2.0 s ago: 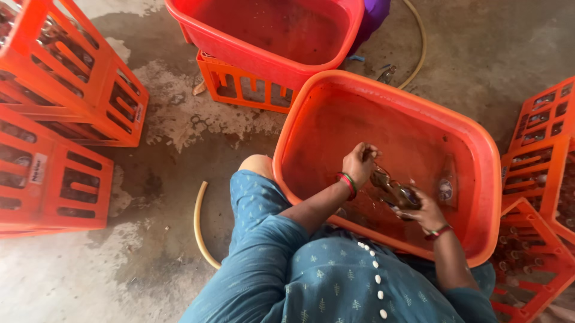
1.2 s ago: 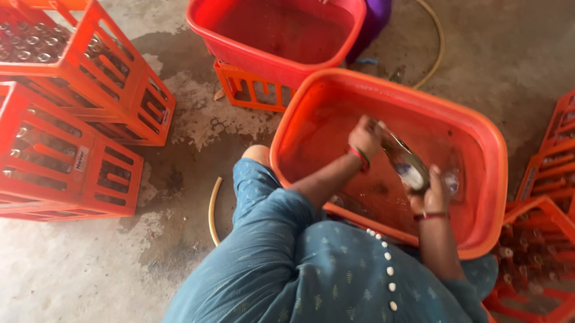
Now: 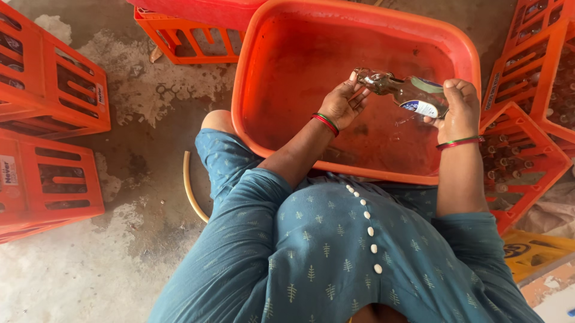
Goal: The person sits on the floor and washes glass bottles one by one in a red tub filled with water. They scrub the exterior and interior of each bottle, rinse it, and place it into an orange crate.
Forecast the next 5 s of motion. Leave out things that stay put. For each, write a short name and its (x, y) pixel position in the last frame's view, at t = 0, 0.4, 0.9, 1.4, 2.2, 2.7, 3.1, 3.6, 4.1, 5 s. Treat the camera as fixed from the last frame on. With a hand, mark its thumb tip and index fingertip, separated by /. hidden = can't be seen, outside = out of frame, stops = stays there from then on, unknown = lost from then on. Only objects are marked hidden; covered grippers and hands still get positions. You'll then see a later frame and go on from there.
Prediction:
clear glass bottle with blue label: (404, 92) (405, 92) (403, 92) (406, 88) (408, 84) (408, 87) (393, 92) (416, 87) (461, 101) (484, 174)
left hand: (351, 74)/(360, 78) (349, 82)/(354, 86) (348, 87)/(352, 92) (350, 89)/(357, 89) (351, 89)/(354, 89) (350, 90)/(354, 91) (388, 105)/(387, 84) (405, 116)/(397, 83) (327, 101)/(314, 86) (290, 161)/(302, 147)
right hand: (450, 82)/(449, 84) (450, 77)/(449, 81) (438, 81)/(445, 76) (437, 77)/(448, 65) (432, 80)/(451, 63) (434, 82)/(457, 67) (437, 98)/(414, 93) (418, 90)/(421, 72) (510, 92)/(514, 70) (496, 164)/(514, 170)

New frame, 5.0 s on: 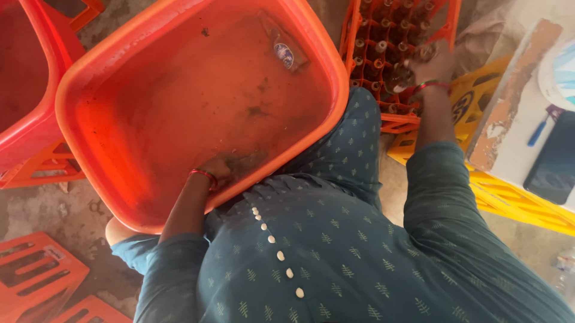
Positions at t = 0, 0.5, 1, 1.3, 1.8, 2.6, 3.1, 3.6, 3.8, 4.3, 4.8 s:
clear glass bottle with blue label: (243, 164) (229, 152) (179, 125) (141, 150) (204, 113) (206, 124) (224, 110) (216, 107) (198, 110) (196, 106) (167, 125)
left hand: (233, 177)/(238, 157) (235, 152)/(233, 132) (237, 103)/(208, 82) (193, 100)/(152, 81) (205, 81)/(200, 73) (207, 90)/(214, 86) (222, 81)/(218, 75) (211, 94)/(200, 85) (200, 89)/(195, 82) (197, 80)/(189, 73) (176, 73)/(160, 53)
right hand: (412, 58)/(430, 54) (400, 101)/(417, 86) (294, 80)/(296, 74) (237, 112)/(230, 93) (290, 58)/(282, 71) (286, 79)/(270, 84) (288, 67)/(272, 79) (283, 67)/(270, 80) (284, 64)/(272, 80) (284, 61)/(273, 78) (272, 70)/(253, 89)

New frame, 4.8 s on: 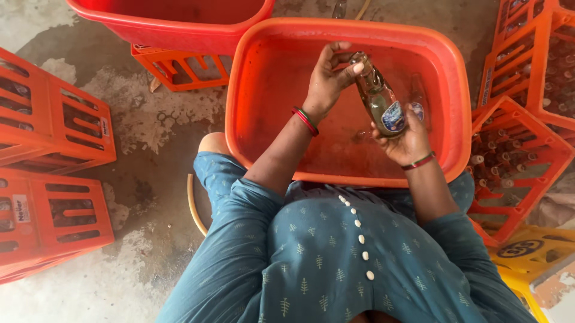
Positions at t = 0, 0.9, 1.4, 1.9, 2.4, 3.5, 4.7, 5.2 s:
clear glass bottle with blue label: (378, 97) (374, 108) (375, 107) (375, 100) (387, 94) (347, 111) (342, 115) (342, 112)
left hand: (359, 64)/(350, 44) (331, 72)/(330, 86) (331, 75)/(334, 89) (331, 76)/(332, 87) (334, 80)/(338, 82) (315, 77)/(331, 85) (302, 89)/(321, 97) (327, 86)/(319, 86)
right hand: (412, 103)/(384, 109) (406, 102)/(383, 111) (408, 96)/(387, 108) (408, 94)/(396, 102) (418, 94)/(415, 86) (355, 143)/(369, 121) (348, 143)/(349, 131) (349, 142)/(356, 121)

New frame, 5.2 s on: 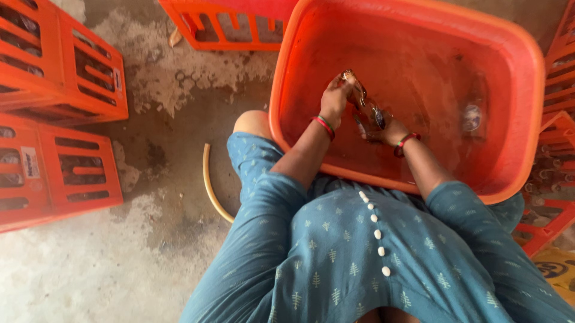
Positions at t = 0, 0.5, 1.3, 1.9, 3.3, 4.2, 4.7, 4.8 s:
clear glass bottle with blue label: (364, 104) (395, 99) (408, 110) (422, 97) (431, 83) (413, 110) outside outside
left hand: (353, 76)/(343, 73) (389, 72)/(388, 59) (360, 78)/(363, 83) (366, 80)/(358, 82) (372, 83)/(378, 96) (420, 138)/(423, 96) (440, 113)/(448, 75) (418, 114)/(417, 90)
right hand: (366, 137)/(375, 115) (387, 135)/(386, 109) (429, 119)/(425, 103) (455, 91)/(448, 83) (470, 46)/(470, 77) (443, 126)/(453, 102) outside outside

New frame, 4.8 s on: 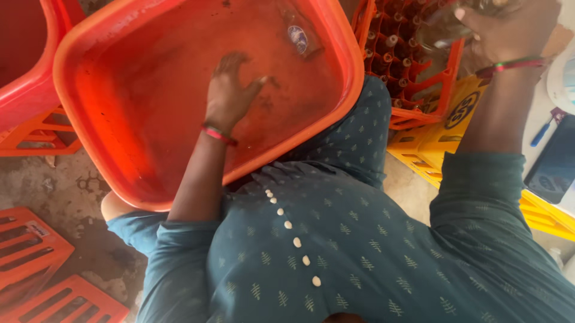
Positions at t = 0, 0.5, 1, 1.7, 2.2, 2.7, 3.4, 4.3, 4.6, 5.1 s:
clear glass bottle with blue label: (454, 22) (441, 61) hidden hidden hidden hidden hidden hidden hidden hidden
clear glass bottle with blue label: (296, 31) (296, 31) (296, 31) (309, 44) (290, 64) (268, 85) (269, 74) (265, 74) (264, 77) (264, 63)
left hand: (264, 78)/(247, 58) (235, 119)/(222, 107) (243, 123)/(231, 111) (227, 118)/(216, 108) (239, 81)/(225, 66) (236, 76)/(230, 73) (230, 67)/(225, 56) (223, 64)/(221, 57) (241, 50)/(233, 39) (252, 33)/(232, 17)
right hand: (464, 17)/(483, 10) (451, 56)/(459, 55) (460, 16)/(458, 11) (317, 66)/(314, 52) (305, 86)/(303, 55) (310, 55)/(295, 56) (293, 57)/(279, 77) (308, 48)/(287, 66) (308, 46)/(280, 64) (313, 45)/(299, 68)

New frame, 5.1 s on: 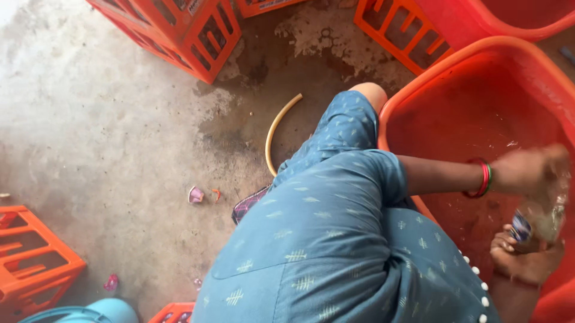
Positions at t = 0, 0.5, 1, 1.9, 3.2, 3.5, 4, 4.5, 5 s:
clear glass bottle with blue label: (542, 208) (540, 225) (536, 224) (555, 223) (560, 221) (570, 223) outside outside outside
left hand: (556, 187)/(566, 166) (563, 178)/(573, 172) (550, 165)/(541, 161) (533, 162)/(527, 170) (532, 160)/(521, 166) (533, 163)/(521, 162) (534, 166)/(522, 163) (537, 165)/(530, 164) (555, 160)/(549, 172)
right hand: (561, 248)/(526, 235) (562, 251)/(522, 232) (574, 260)/(531, 240) outside/(565, 248) outside outside outside outside outside

